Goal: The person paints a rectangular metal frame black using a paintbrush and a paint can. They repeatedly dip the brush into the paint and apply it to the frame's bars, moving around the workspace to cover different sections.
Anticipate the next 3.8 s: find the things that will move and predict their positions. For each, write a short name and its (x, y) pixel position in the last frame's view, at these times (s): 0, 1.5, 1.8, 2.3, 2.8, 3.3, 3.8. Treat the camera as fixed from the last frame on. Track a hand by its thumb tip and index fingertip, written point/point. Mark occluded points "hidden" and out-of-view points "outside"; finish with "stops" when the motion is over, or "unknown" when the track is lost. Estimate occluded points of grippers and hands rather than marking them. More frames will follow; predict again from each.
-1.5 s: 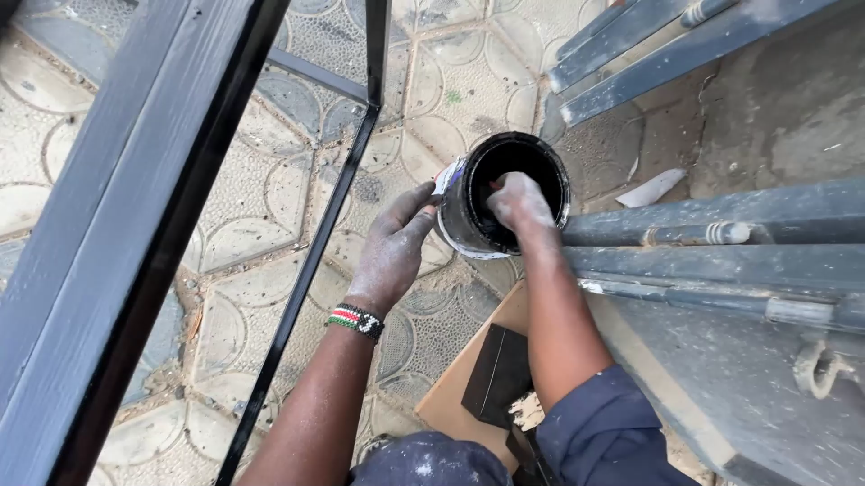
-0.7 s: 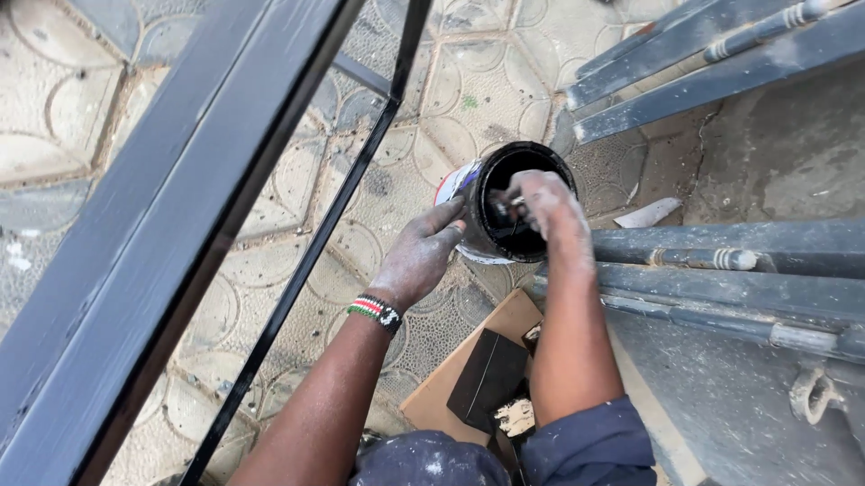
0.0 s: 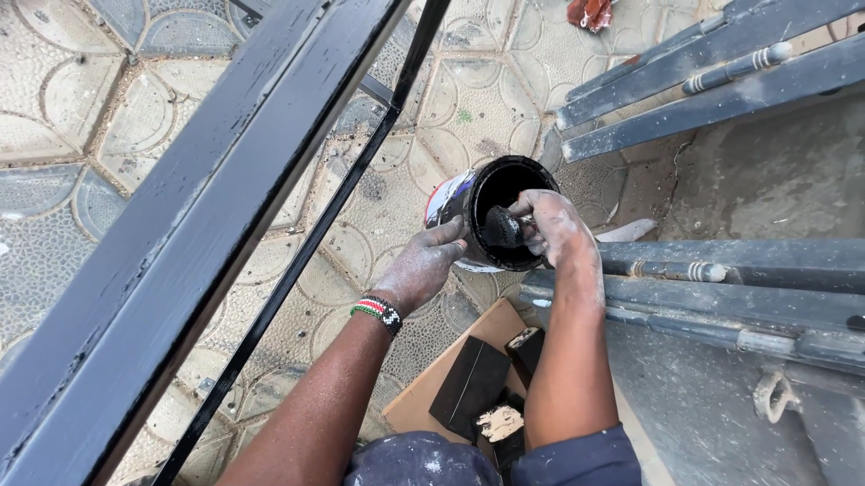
can of black paint: (495, 215) (509, 213) (528, 214) stops
paintbrush with orange handle: (508, 227) (504, 207) (470, 89) (436, 6) (404, 103) (388, 123) (499, 11)
left hand: (460, 246)/(466, 216) (453, 248)/(456, 223) (366, 178)/(372, 164) (346, 176)/(355, 162) (328, 175)/(335, 162) (309, 175)/(317, 164) (300, 179)/(309, 167)
right hand: (515, 205)/(514, 212) (516, 192)/(506, 181) (458, 107)/(479, 85) (408, 29)/outside (399, 101)/(404, 96) (397, 123)/(401, 128) outside/(512, 1)

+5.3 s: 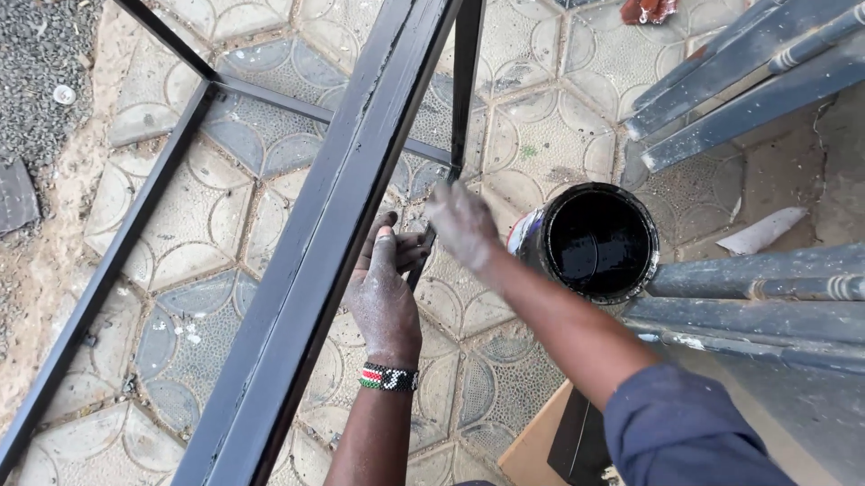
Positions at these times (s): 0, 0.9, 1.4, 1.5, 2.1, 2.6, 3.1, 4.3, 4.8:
can of black paint: (589, 246) (589, 246) (589, 246) (589, 246) (589, 246) (589, 246) (589, 246) (568, 248) (462, 360)
paintbrush with orange handle: (439, 205) (447, 254) (462, 207) (473, 178) (584, 221) (565, 246) (578, 244) (590, 303) (530, 439)
left hand: (386, 230)/(392, 213) (366, 239)/(372, 224) (375, 240)/(380, 225) (375, 241)/(380, 225) (466, 241)/(469, 228) (469, 246)/(473, 234) (477, 248)/(481, 240) (564, 305)/(566, 297) (494, 437)/(488, 417)
right hand: (434, 206)/(438, 184) (440, 250)/(431, 260) (469, 210)/(468, 205) (479, 179)/(483, 180) (589, 232)/(586, 219) (567, 247)/(567, 246) (589, 224)/(585, 228) (602, 286)/(589, 279) (546, 426)/(527, 405)

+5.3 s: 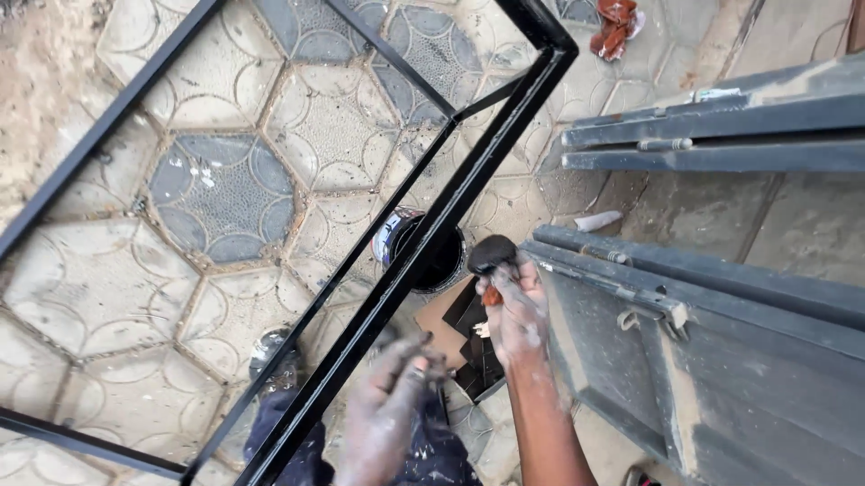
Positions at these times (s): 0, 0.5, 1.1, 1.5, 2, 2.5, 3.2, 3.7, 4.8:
paintbrush with orange handle: (492, 266) (530, 144) (466, 261) (546, 156) (561, 112) (366, 427) (522, 168) (344, 425) outside
left hand: (419, 363)/(429, 337) (418, 247)/(417, 226) (359, 253)/(355, 237) (369, 287)/(363, 273) (360, 315)/(357, 300) (338, 355)/(333, 336) (339, 335)/(335, 316) outside outside
right hand: (493, 271)/(504, 247) (530, 151)/(535, 139) (471, 257)/(478, 251) (557, 150)/(548, 144) (564, 106)/(567, 104) (363, 427)/(357, 415) (529, 170)/(522, 160) (348, 429)/(347, 418) outside

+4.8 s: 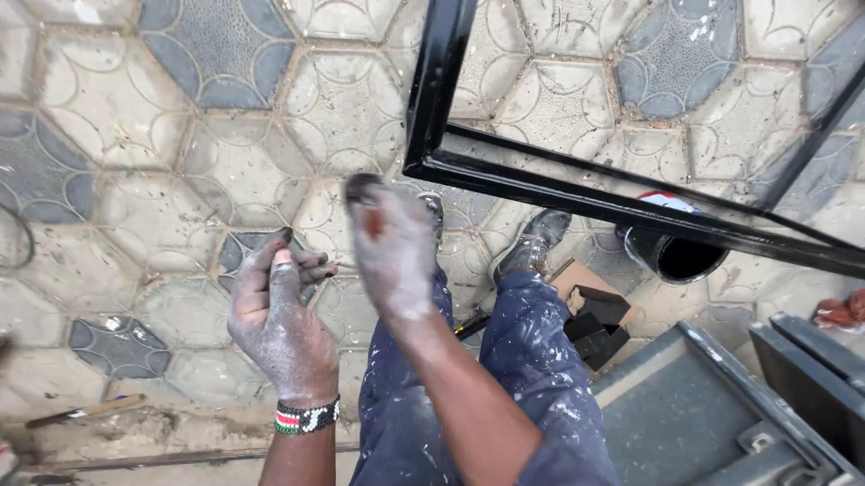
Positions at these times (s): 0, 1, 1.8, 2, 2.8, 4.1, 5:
can of black paint: (673, 240) (673, 240) (673, 240) (673, 240) (676, 238) (563, 266) (515, 248)
paintbrush with orange handle: (366, 203) (400, 210) (665, 307) (700, 305) (704, 280) hidden (495, 244)
left hand: (282, 258)/(281, 240) (340, 261)/(339, 245) (609, 299)/(599, 289) (638, 277)/(617, 265) (686, 221)/(670, 209) (501, 301)/(511, 282) (459, 294)/(462, 273)
right hand: (360, 203)/(355, 189) (405, 223)/(415, 198) (654, 307)/(664, 307) (690, 299)/(689, 301) (706, 276)/(693, 276) (532, 270)/(535, 262) (493, 252)/(498, 254)

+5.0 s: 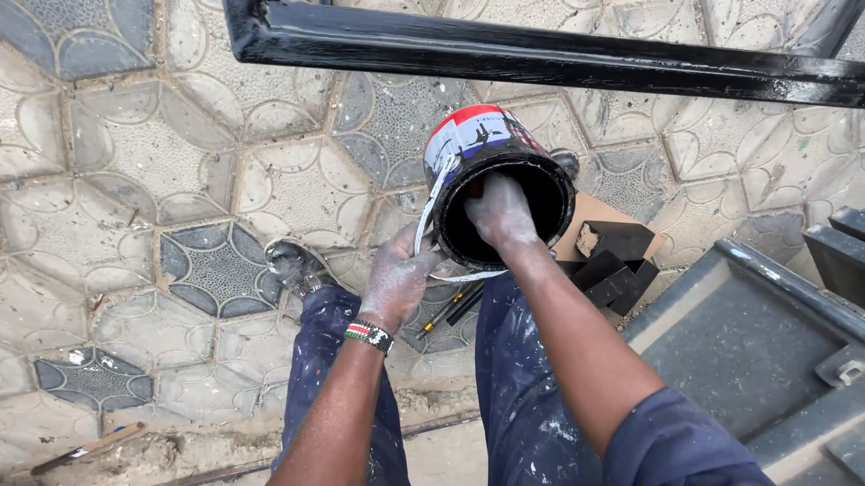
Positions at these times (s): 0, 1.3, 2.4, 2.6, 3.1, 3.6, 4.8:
can of black paint: (497, 189) (461, 168) (419, 152) stops
paintbrush with orange handle: (474, 190) (454, 207) (345, 105) (494, 130) (599, 121) (321, 75) (670, 147)
left hand: (435, 260)/(436, 234) (421, 235)/(420, 209) (327, 180)/(318, 172) (368, 190)/(363, 178) (449, 156)/(455, 135) (133, 148)/(144, 117) outside
right hand: (473, 201)/(481, 203) (453, 189)/(449, 190) (349, 97)/(352, 74) (506, 107)/(502, 100) (605, 102)/(621, 99) (321, 69)/(317, 69) (687, 142)/(674, 143)

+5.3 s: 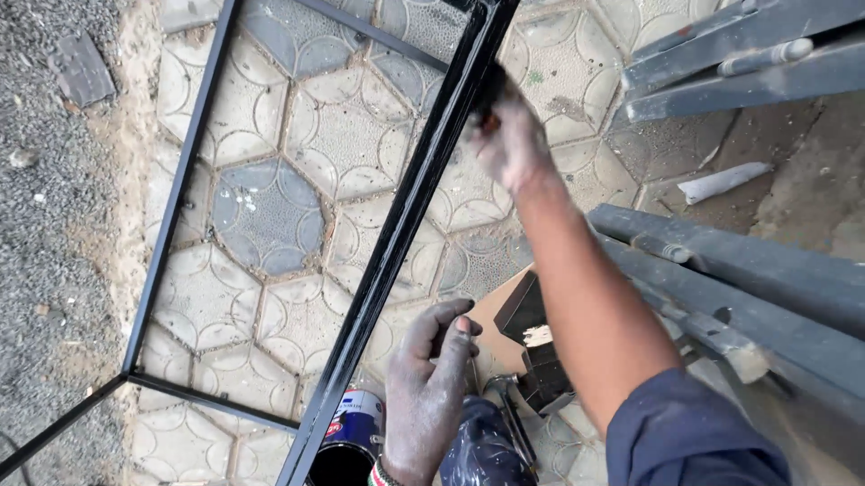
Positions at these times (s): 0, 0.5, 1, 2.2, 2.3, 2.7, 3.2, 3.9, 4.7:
can of black paint: (346, 439) (346, 439) (346, 439) (346, 439) (346, 439) (346, 439) (346, 463) outside outside
paintbrush with orange handle: (488, 101) (435, 210) (514, 124) outside outside outside outside outside outside
left hand: (461, 325)/(469, 309) (389, 334)/(395, 317) (385, 369)/(392, 353) outside outside outside outside/(359, 481) outside outside
right hand: (482, 95)/(476, 75) (422, 202)/(425, 198) (515, 120)/(509, 120) outside outside outside outside outside outside

